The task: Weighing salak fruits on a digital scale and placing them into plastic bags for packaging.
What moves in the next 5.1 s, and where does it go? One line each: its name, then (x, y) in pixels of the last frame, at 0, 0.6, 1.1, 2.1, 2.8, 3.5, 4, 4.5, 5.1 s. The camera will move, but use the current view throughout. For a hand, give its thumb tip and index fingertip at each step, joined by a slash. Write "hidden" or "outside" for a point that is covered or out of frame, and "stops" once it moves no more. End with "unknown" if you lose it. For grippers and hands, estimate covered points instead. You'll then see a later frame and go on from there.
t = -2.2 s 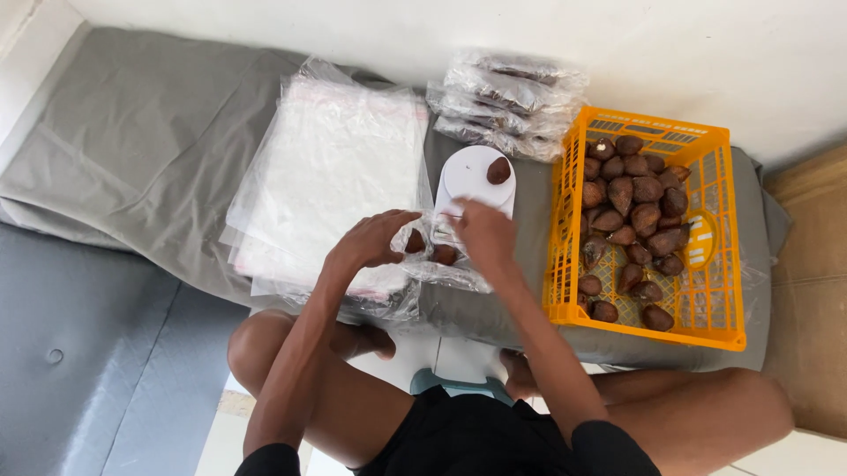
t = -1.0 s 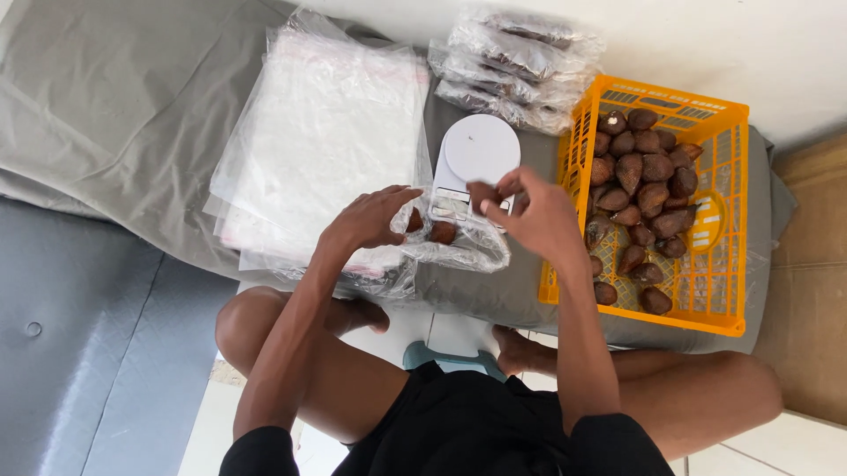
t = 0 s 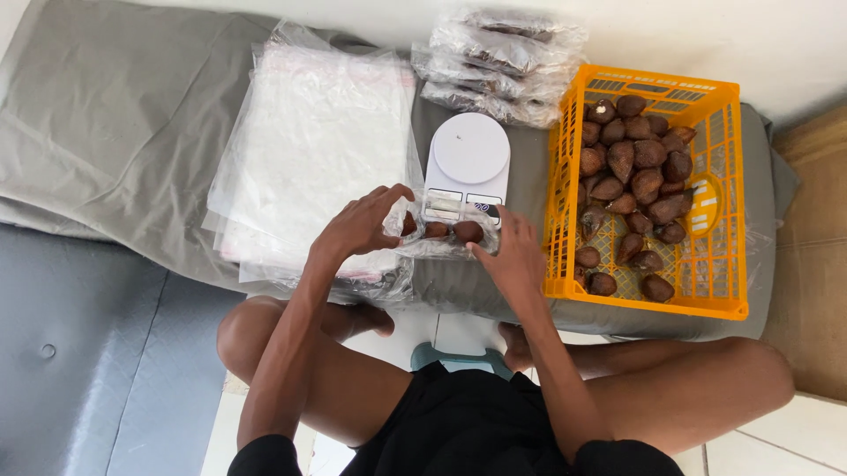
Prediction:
brown salak fruit: (468, 233) (473, 238) (486, 222) hidden (501, 236) (500, 246) hidden hidden (507, 240)
clear plastic bag: (445, 235) (444, 231) (439, 216) (456, 227) (466, 225) (466, 239) (471, 224) (470, 223) (475, 233)
brown salak fruit: (408, 225) (405, 219) (402, 206) hidden (420, 216) (425, 236) hidden hidden (436, 229)
brown salak fruit: (435, 230) (440, 229) (458, 218) hidden (475, 230) (474, 245) hidden hidden (478, 244)
left hand: (396, 246)/(410, 201) (397, 221)/(388, 195) (366, 194)/(365, 197) (367, 204)/(363, 197) (394, 197)/(390, 196) (406, 208)/(397, 203) (371, 200)/(368, 194) (376, 195)/(375, 197) (400, 194)/(400, 203)
right hand: (467, 244)/(498, 209) (479, 248)/(499, 249) (494, 225)/(504, 228) (537, 245)/(545, 243) (536, 234)/(540, 232) (530, 244)/(549, 244) (561, 241)/(573, 242) (559, 239)/(567, 233) (557, 245)/(545, 227)

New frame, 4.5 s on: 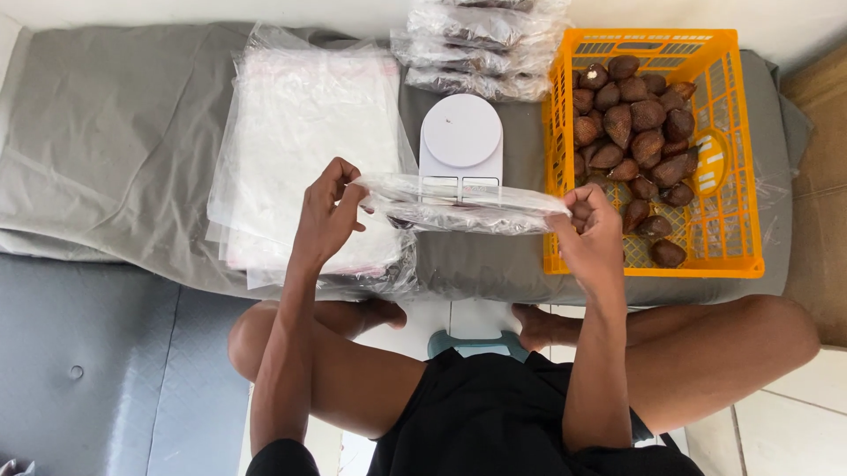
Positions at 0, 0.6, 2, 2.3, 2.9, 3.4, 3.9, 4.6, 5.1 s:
brown salak fruit: hidden (499, 221) hidden hidden hidden (495, 244) (492, 238) (492, 241) (489, 229)
clear plastic bag: (461, 208) (466, 217) (464, 219) (463, 218) (470, 227) (463, 220) (464, 218) (465, 214) (461, 238)
brown salak fruit: hidden (426, 217) hidden hidden hidden hidden (411, 233) hidden hidden
left hand: (362, 190)/(361, 191) (386, 185)/(388, 195) (362, 202)/(365, 194) (365, 199)/(365, 197) (399, 212)/(389, 202) (369, 203)/(358, 191) (344, 196)/(347, 186) (377, 178)/(378, 189) (410, 216)/(397, 209)
right hand: (555, 214)/(562, 207) (551, 220)/(538, 204) (569, 223)/(573, 218) (553, 218)/(560, 218) (541, 234)/(535, 217) (558, 222)/(568, 226) (587, 227)/(587, 219) (544, 216)/(554, 215) (515, 241)/(531, 237)

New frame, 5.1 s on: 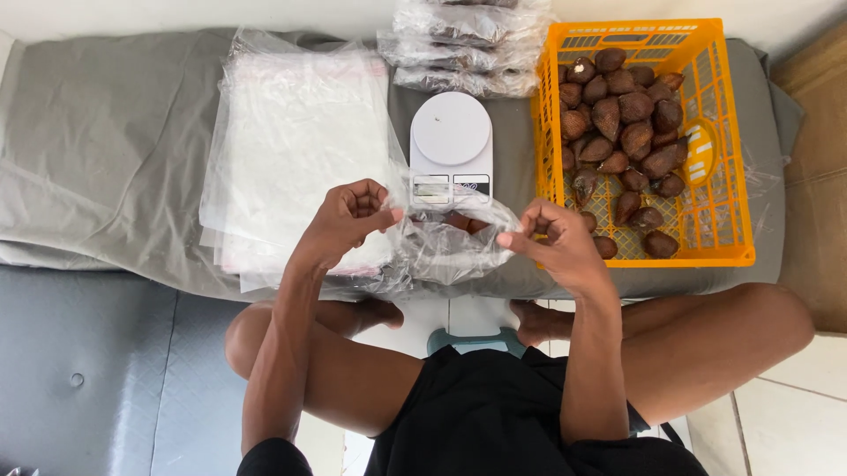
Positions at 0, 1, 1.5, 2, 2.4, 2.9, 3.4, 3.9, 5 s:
brown salak fruit: (478, 226) (490, 253) (342, 140) (341, 148) (342, 147) (342, 144) (341, 150) (341, 151) (349, 162)
clear plastic bag: (450, 235) (417, 188) (291, 145) (328, 199) (330, 200) (326, 201) (329, 214) (335, 211) (342, 223)
brown salak fruit: hidden (399, 260) (263, 165) (278, 187) (278, 184) (281, 182) (281, 189) (280, 190) (288, 201)
brown salak fruit: (457, 221) (464, 255) (318, 146) (319, 159) (320, 158) (320, 154) (318, 161) (318, 162) (327, 173)
left hand: (399, 215)/(386, 209) (248, 148)/(256, 158) (151, 166)/(146, 175) (265, 253)/(275, 249) (276, 236)/(266, 241) (258, 260)/(248, 265) (250, 272)/(243, 253) (292, 266)/(285, 252) (284, 298)/(287, 275)
right hand: (504, 237)/(520, 232) (553, 119)/(541, 107) (401, 84)/(399, 76) (402, 199)/(396, 191) (401, 210)/(407, 197) (435, 175)/(446, 180) (426, 171)/(431, 171) (424, 189)/(412, 185) (453, 206)/(430, 194)

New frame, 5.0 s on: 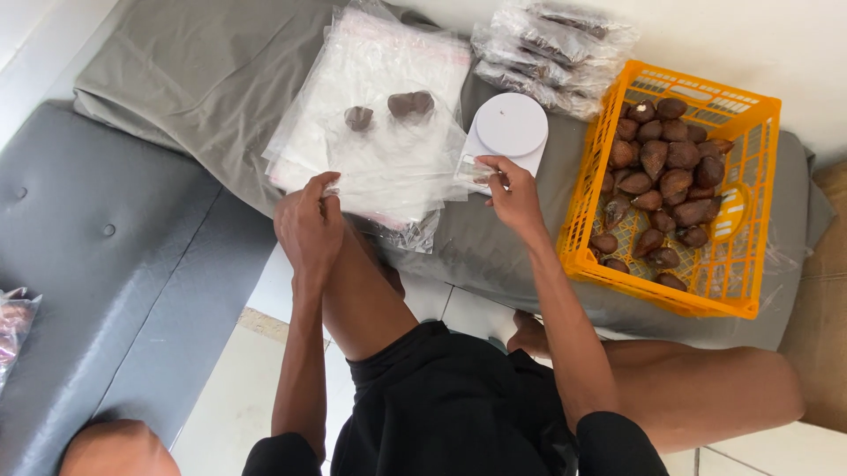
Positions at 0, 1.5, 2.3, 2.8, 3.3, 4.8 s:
brown salak fruit: (421, 103) (417, 109) (416, 86) (414, 82) (412, 78) (394, 73)
clear plastic bag: (396, 155) (396, 161) (393, 146) (389, 143) (390, 140) (358, 85)
brown salak fruit: (359, 118) (355, 124) (355, 101) (354, 98) (352, 96) (313, 68)
brown salak fruit: (400, 106) (396, 110) (394, 89) (393, 85) (391, 83) (370, 73)
left hand: (325, 199)/(335, 179) (337, 194)/(330, 174) (333, 213)/(329, 190) (313, 209)/(314, 187) (325, 209)/(327, 199) (249, 89)/(253, 73)
right hand: (493, 178)/(476, 161) (484, 167)/(488, 151) (498, 162)/(499, 162) (488, 171)/(488, 166) (498, 164)/(482, 156) (480, 59)/(481, 60)

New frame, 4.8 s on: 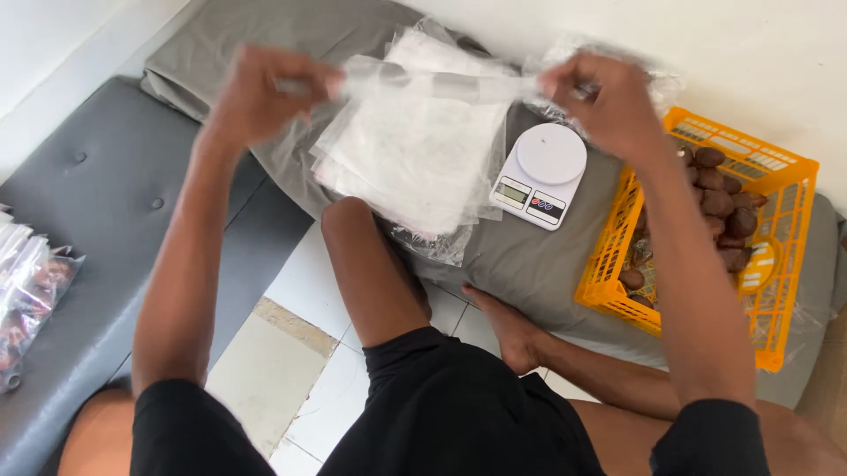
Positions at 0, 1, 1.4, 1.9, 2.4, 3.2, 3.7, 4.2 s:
brown salak fruit: (466, 89) (451, 118) (450, 125) (449, 131) (451, 135) (450, 143) (451, 148) (455, 141)
clear plastic bag: (430, 95) (431, 197) (424, 208) (435, 214) (436, 216) (431, 222) (430, 219) (427, 205)
brown salak fruit: (393, 75) (392, 125) (390, 137) (392, 140) (393, 138) (394, 150) (394, 151) (399, 142)
brown salak fruit: (443, 86) (416, 129) (416, 137) (417, 141) (418, 142) (417, 148) (419, 151) (424, 142)
left hand: (334, 87)/(340, 72) (394, 130)/(393, 102) (394, 136)/(393, 129) (390, 148)/(381, 137) (393, 131)/(382, 136) (393, 161)/(389, 148) (392, 164)/(389, 146) (392, 158)/(396, 130)
right hand: (545, 85)/(546, 87) (452, 138)/(454, 118) (418, 144)/(420, 122) (457, 137)/(446, 118) (452, 137)/(451, 126) (454, 153)/(453, 136) (457, 164)/(457, 143) (460, 156)/(460, 133)

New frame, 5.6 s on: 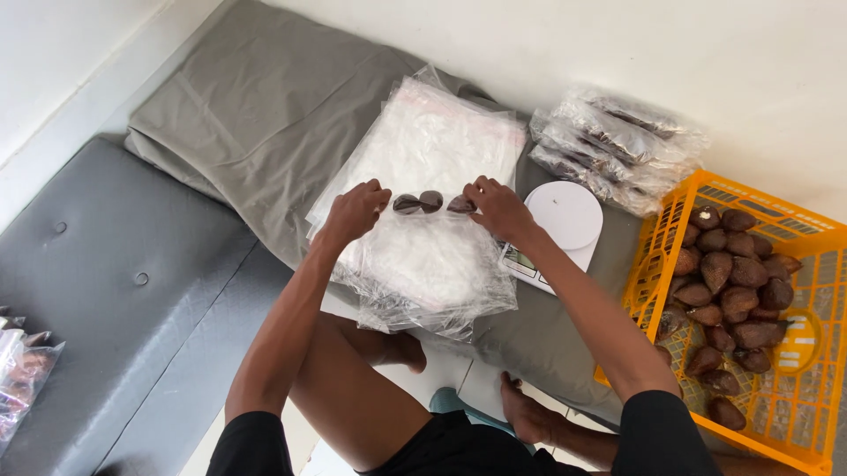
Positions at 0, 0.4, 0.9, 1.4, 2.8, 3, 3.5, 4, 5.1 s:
brown salak fruit: (461, 205) (461, 216) (461, 220) (462, 227) (466, 237) (465, 239) (465, 229) (465, 235) (463, 256)
clear plastic bag: (434, 264) (435, 268) (436, 272) (432, 266) (435, 261) (434, 260) (435, 246) (436, 249) (436, 260)
brown salak fruit: (406, 204) (408, 214) (409, 218) (412, 229) (411, 239) (411, 243) (412, 230) (414, 233) (416, 254)
brown salak fruit: (430, 201) (436, 215) (436, 222) (436, 227) (436, 237) (436, 240) (437, 230) (439, 231) (439, 256)
left hand: (376, 214)/(377, 211) (384, 235)/(383, 222) (386, 235)/(387, 210) (385, 240)/(389, 221) (390, 251)/(389, 229) (389, 254)/(389, 233) (387, 241)/(389, 225) (394, 253)/(390, 237) (401, 269)/(407, 245)
right hand: (474, 215)/(469, 198) (467, 220)/(472, 218) (468, 231)/(464, 206) (470, 241)/(470, 215) (470, 248)/(471, 224) (471, 254)/(474, 231) (473, 248)/(473, 220) (483, 248)/(475, 234) (472, 268)/(469, 242)

